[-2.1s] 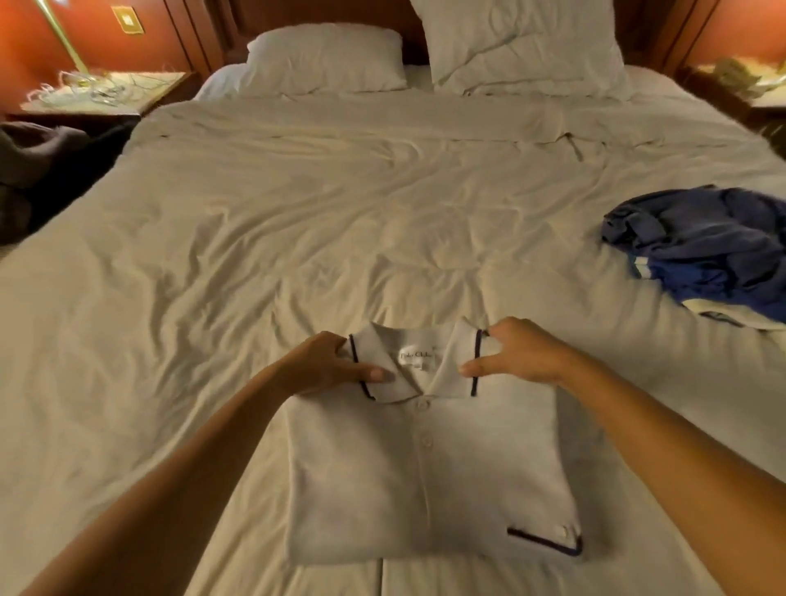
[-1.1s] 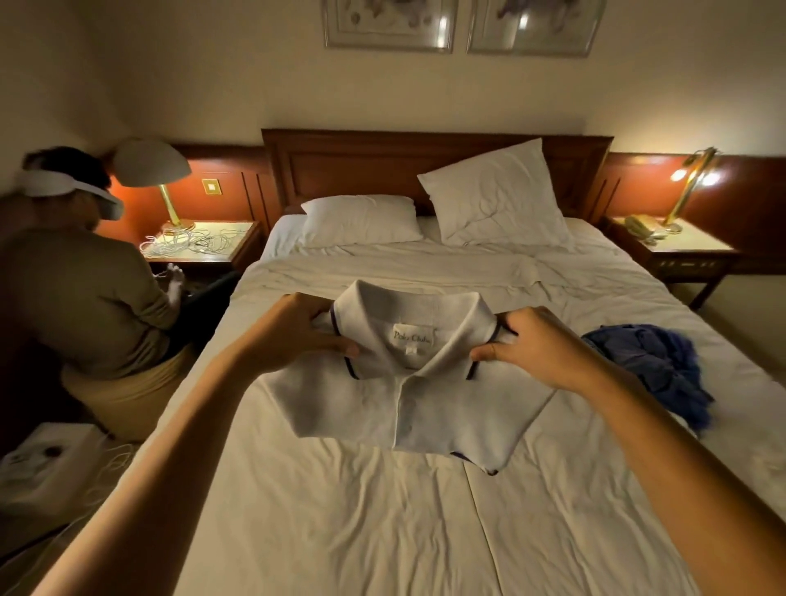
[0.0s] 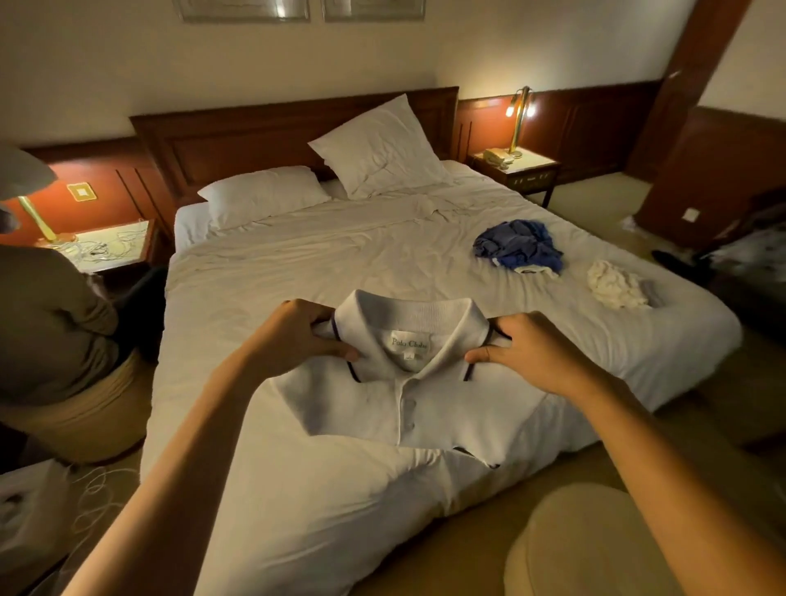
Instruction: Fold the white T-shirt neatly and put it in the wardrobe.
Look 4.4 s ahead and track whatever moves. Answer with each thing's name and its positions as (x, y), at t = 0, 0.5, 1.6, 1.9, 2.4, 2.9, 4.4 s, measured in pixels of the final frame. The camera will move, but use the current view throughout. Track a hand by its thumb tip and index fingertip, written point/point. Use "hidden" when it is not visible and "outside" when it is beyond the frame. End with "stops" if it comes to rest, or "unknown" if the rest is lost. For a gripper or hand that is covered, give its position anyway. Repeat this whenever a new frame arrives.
white polo shirt with navy trim: (405, 396) outside hidden hidden hidden hidden hidden
left hand: (359, 356)/(333, 343) (562, 534)/(531, 506) unknown
right hand: (464, 358)/(495, 356) outside unknown

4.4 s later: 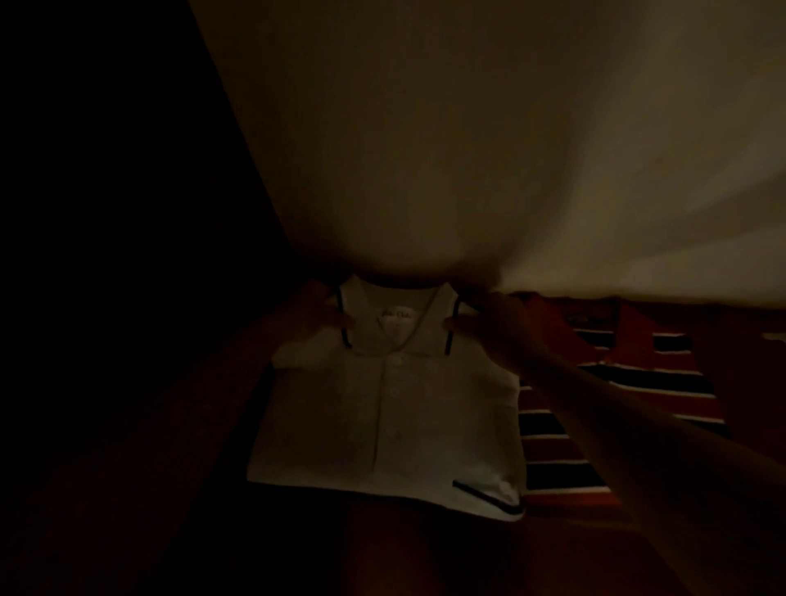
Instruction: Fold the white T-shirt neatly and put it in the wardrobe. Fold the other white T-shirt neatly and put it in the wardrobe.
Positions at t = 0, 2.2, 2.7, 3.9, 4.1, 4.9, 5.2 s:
left hand: (359, 321)/(353, 283) (339, 302)/(315, 325) unknown
right hand: (445, 321)/(451, 300) (512, 311)/(525, 305) unknown

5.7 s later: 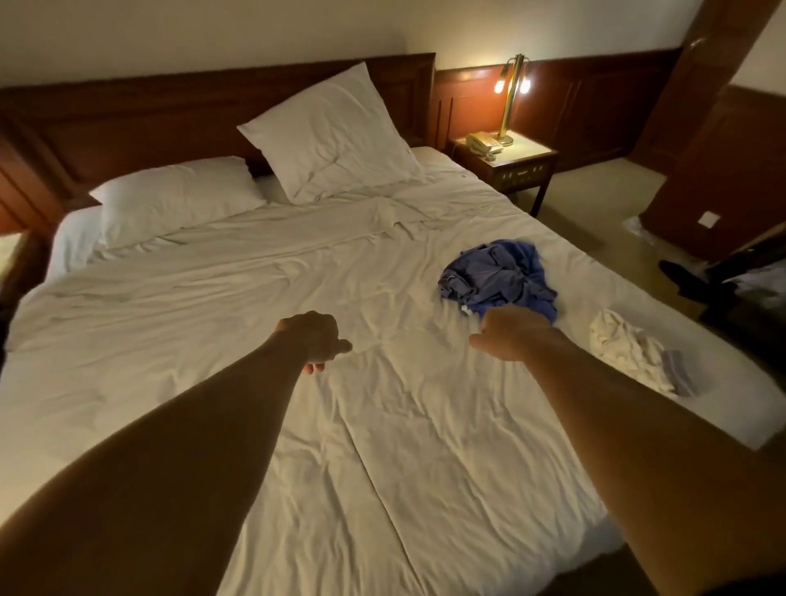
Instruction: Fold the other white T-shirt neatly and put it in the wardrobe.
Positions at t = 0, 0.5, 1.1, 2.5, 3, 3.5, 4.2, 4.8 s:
white T-shirt with thin dark stripes: (634, 353) (634, 353) (638, 361) (400, 435) (408, 451) (422, 498) (373, 441) (390, 454)
left hand: (349, 344)/(328, 362) (533, 299)/(522, 311) (619, 338)/(609, 345) (380, 442)/(374, 422) (362, 411)/(362, 416) (374, 470)/(361, 469) (360, 452)/(358, 447) (333, 424)/(335, 428)
right hand: (471, 336)/(496, 341) (642, 302)/(648, 306) (650, 344)/(657, 363) (413, 418)/(415, 407) (448, 387)/(449, 398) (458, 443)/(456, 429) (388, 466)/(380, 442) (424, 400)/(420, 410)

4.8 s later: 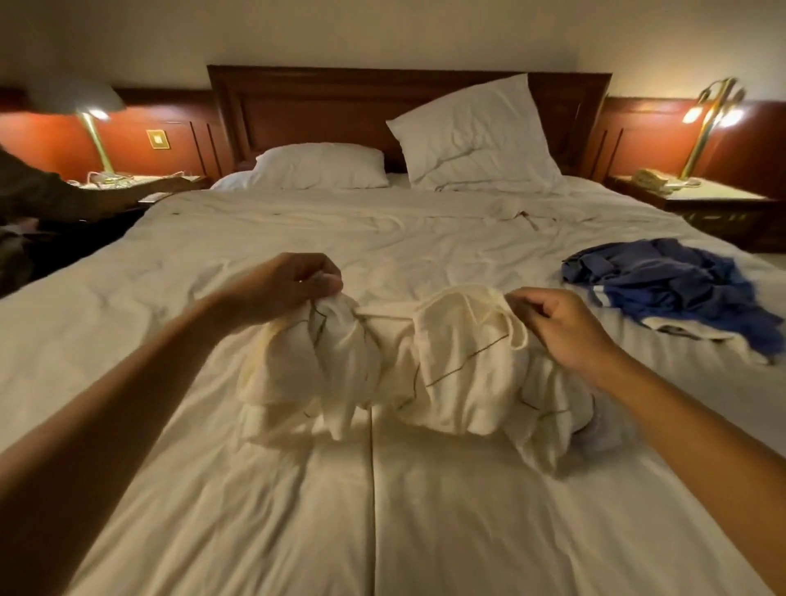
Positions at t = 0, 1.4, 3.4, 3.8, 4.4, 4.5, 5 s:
white T-shirt with thin dark stripes: (411, 366) (597, 335) (384, 372) (374, 372) (383, 395) (387, 402) (393, 392)
left hand: (341, 285)/(340, 293) (281, 14)/(301, 34) unknown
right hand: (501, 304)/(489, 308) outside/(741, 94) (505, 406)/(530, 422) (532, 457)/(550, 413) (582, 574)/(568, 512) outside/(581, 566) (572, 357)/(571, 368)

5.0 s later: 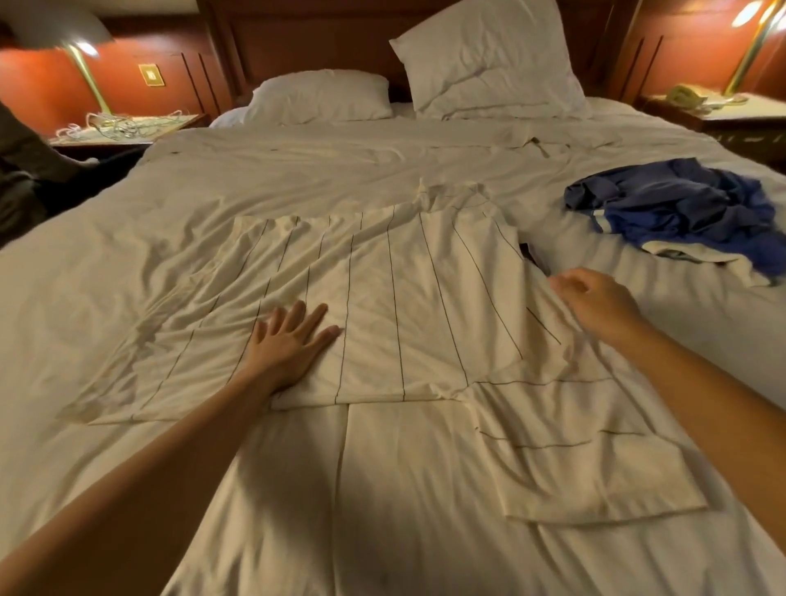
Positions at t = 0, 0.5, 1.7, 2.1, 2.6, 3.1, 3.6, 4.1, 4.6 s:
white T-shirt with thin dark stripes: (375, 313) (390, 315) (354, 317) (348, 312) (360, 313) (353, 297) (345, 287) (356, 301) (362, 305)
left hand: (333, 331)/(323, 302) (330, 302)/(322, 279) (192, 370)/(189, 349) (159, 367)/(150, 355) (263, 283)/(258, 266) (263, 221)/(244, 222) (271, 237)/(269, 224) (243, 242)/(220, 210) (247, 263)/(240, 241)
right hand: (551, 275)/(553, 288) (554, 236)/(558, 257) (459, 455)/(475, 458) (473, 434)/(484, 441) (384, 294)/(392, 270) (373, 247)/(387, 226) (373, 245)/(385, 225) (375, 247)/(387, 228) (377, 250)/(388, 233)

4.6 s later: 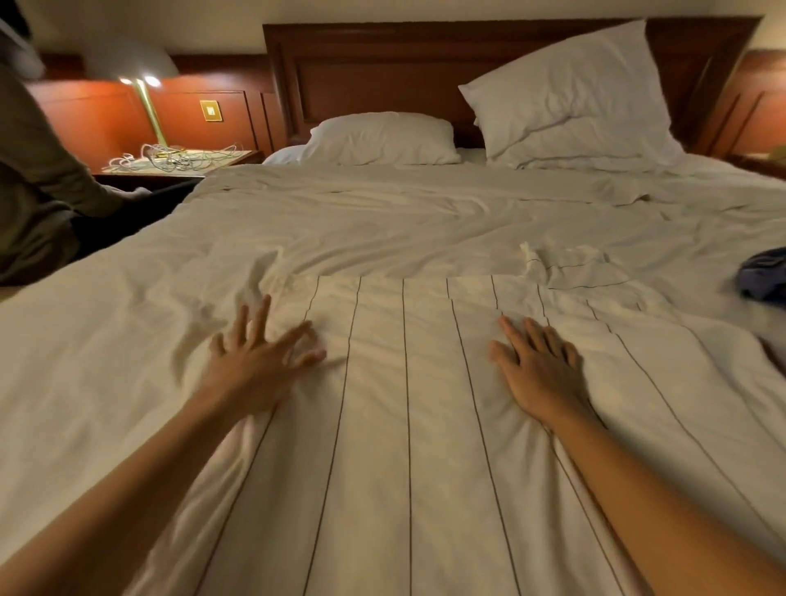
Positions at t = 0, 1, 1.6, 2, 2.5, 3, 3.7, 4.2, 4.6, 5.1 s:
white T-shirt with thin dark stripes: (448, 418) (448, 418) (482, 393) (465, 370) (463, 368) (459, 412) (459, 418) (454, 418) (442, 418) (445, 418)
left hand: (323, 354)/(311, 317) outside outside (314, 371)/(293, 357) (277, 421)/(246, 392) (172, 540)/(148, 466) (215, 503)/(195, 510) (462, 501)/(418, 434) (443, 490)/(414, 432) (442, 490)/(414, 436)
right hand: (498, 343)/(507, 316) outside outside (645, 355)/(641, 315) outside outside (552, 517)/(573, 519) (747, 502)/(723, 437) (701, 390)/(692, 347) outside

